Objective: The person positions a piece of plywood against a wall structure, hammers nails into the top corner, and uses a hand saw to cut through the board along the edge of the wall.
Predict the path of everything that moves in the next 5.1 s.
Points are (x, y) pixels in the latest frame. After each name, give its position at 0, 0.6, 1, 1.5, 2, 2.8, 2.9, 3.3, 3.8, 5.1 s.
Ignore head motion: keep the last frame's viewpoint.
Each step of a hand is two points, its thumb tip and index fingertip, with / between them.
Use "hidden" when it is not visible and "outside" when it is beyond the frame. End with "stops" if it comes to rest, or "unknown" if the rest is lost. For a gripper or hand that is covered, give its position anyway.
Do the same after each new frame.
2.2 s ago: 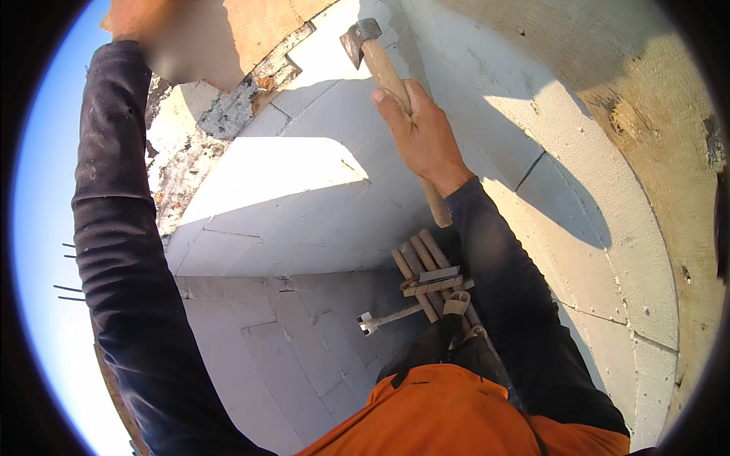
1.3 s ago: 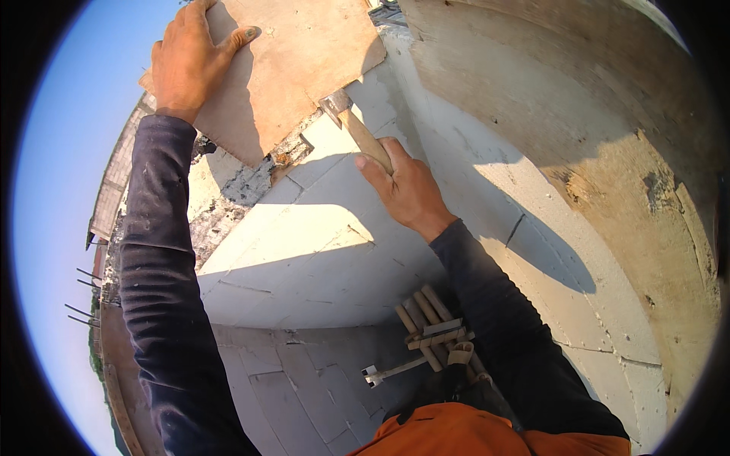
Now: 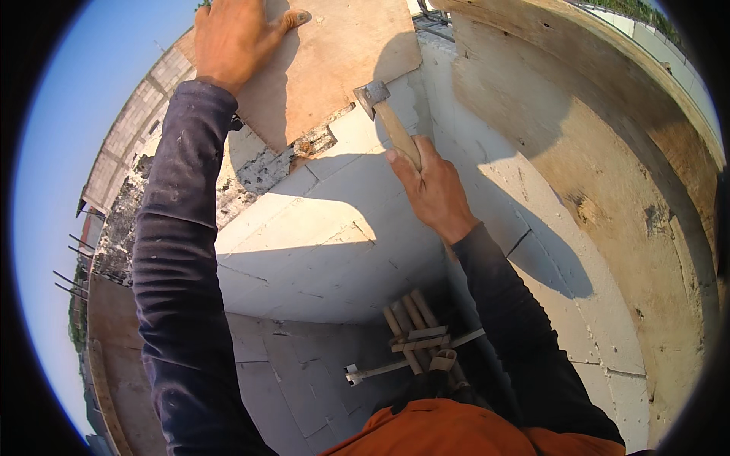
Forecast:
square plywood board: (325, 57) (316, 65) (317, 37) (317, 234) (511, 390) outside outside outside outside outside
wooden-handled hatchet hammer: (400, 139) (396, 136) (444, 279) hidden hidden hidden hidden hidden hidden hidden
left hand: (297, 19)/outside (294, 18)/outside (300, 13)/outside (288, 264)/(244, 265) (480, 387)/(470, 365) (544, 446)/(560, 435) (550, 451)/(565, 441) outside outside outside
right hand: (392, 156)/(409, 157) (387, 154)/(408, 155) (435, 282)/(448, 286) (505, 417)/(514, 415) outside unknown

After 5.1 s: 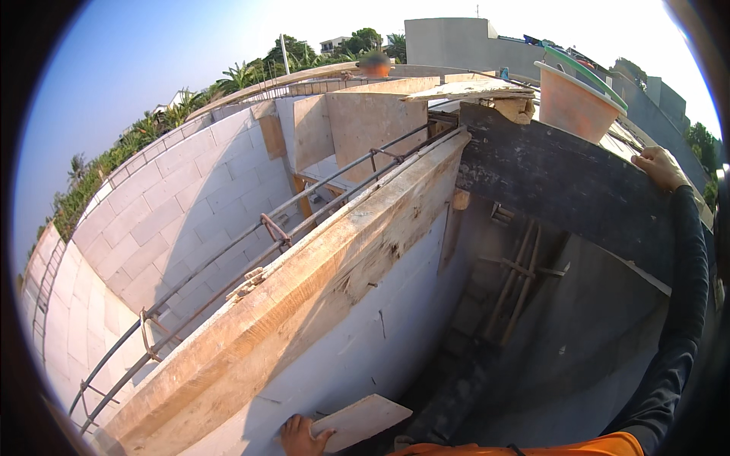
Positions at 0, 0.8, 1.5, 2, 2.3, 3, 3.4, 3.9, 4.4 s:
square plywood board: (359, 422) (358, 424) outside outside outside outside outside hidden hidden
hand saw with wooden handle: hidden (673, 123) (592, 287) (553, 427) (452, 442) (463, 415) (320, 441) (182, 417) (115, 384)
left hand: (335, 431)/(310, 430) (335, 432)/(310, 425) outside outside outside outside outside unknown
right hand: (639, 160)/(646, 165) (677, 166)/(677, 155) (596, 417)/(583, 376) unknown

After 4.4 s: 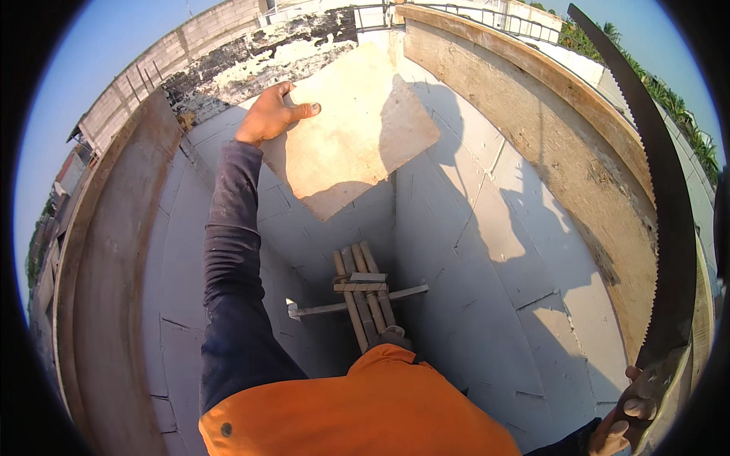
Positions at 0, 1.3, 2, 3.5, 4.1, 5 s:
square plywood board: (348, 128) (269, 37) (294, 24) (295, 27) (294, 30) (292, 23)
hand saw with wooden handle: (675, 251) (420, 166) (328, 29) (308, 40) (309, 31) (307, 28)
left hand: (320, 108)/(288, 87) (252, 24)/(233, 13) (283, 7)/outside (279, 0)/(268, 3) outside outside
right hand: (635, 408)/(643, 396) (456, 211)/(479, 199) (340, 67)/(364, 53) (314, 84)/(328, 69) (321, 71)/(332, 57) (316, 65)/(326, 47)

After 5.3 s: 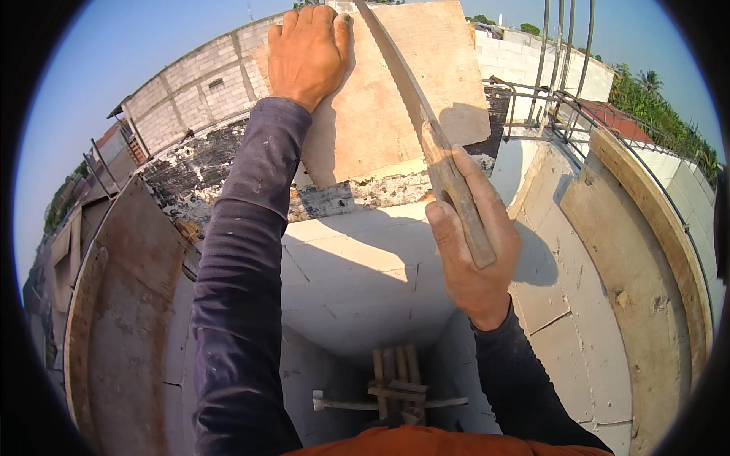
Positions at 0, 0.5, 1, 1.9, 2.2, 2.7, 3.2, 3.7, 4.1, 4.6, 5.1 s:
square plywood board: (379, 93) (380, 91) (379, 93) (370, 88) (363, 77) (369, 100) (372, 88) (373, 77) (385, 105) (392, 105) hidden
hand saw with wooden handle: (414, 100) (400, 60) (408, 81) (378, 35) (383, 34) (369, 33) (370, 24) (378, 30) (410, 106) (412, 86) (411, 106)
left hand: (346, 20)/(330, 20) (352, 19)/(335, 19) (342, 15)/(332, 16) (343, 14)/(331, 8) outside (352, 43)/(327, 10) (392, 162)/(357, 68) (387, 151)/(361, 69) (394, 183)/(374, 106) (400, 180)/(382, 104) unknown
right hand: (435, 219)/(460, 168) (420, 157)/(443, 106) (424, 179)/(447, 126) (401, 97)/(418, 56) (397, 78)/(401, 50) (379, 72)/(392, 35) (389, 68)/(400, 36) (404, 114)/(419, 63) (423, 202)/(446, 147) (424, 187)/(449, 139) (421, 195)/(444, 146)

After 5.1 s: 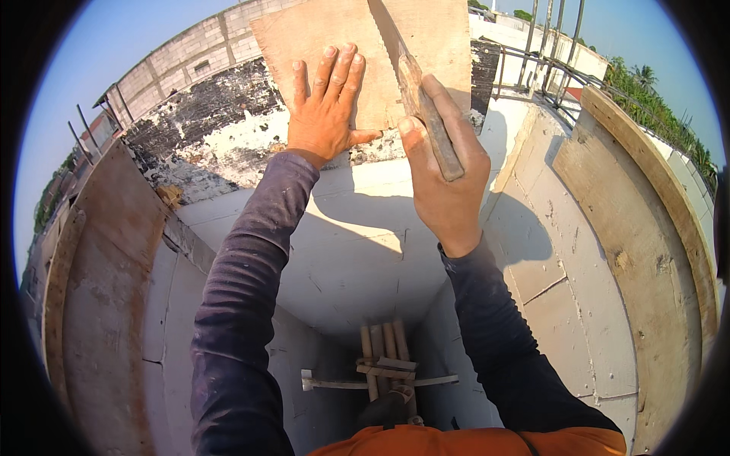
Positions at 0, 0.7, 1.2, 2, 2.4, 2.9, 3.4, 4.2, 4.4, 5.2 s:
square plywood board: hidden hidden (383, 79) (375, 66) (379, 66) (375, 56) (370, 46) (360, 46) (385, 40) (382, 42)
hand saw with wooden handle: (394, 43) (393, 51) (411, 49) (393, 57) (397, 39) (397, 79) (388, 19) (407, 104) (406, 17) (402, 27)
right hand: (404, 132)/(427, 84) (409, 146)/(430, 102) (413, 122)/(440, 86) (405, 143)/(427, 102) (407, 118)/(427, 78) (412, 161)/(431, 119) (400, 81)/(418, 43) (430, 199)/(453, 154) (423, 94)/(442, 65) (417, 124)/(433, 82)

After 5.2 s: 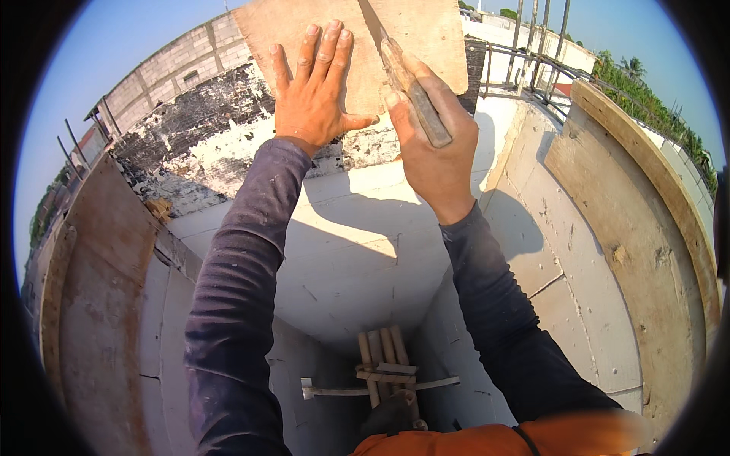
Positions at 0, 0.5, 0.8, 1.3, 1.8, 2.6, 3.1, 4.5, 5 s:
square plywood board: (359, 48) (361, 39) (349, 34) (350, 40) hidden hidden (377, 24) hidden hidden
hand saw with wooden handle: (376, 32) (390, 40) (405, 103) (405, 113) (401, 95) (413, 125) (403, 8) (401, 19) (393, 57)
right hand: (396, 129)/(411, 85) (403, 132)/(427, 89) (424, 212)/(445, 167) (428, 219)/(449, 175) (429, 193)/(448, 150) (426, 218)/(443, 184) (403, 76)/(421, 41) (409, 100)/(428, 66) (405, 140)/(426, 100)

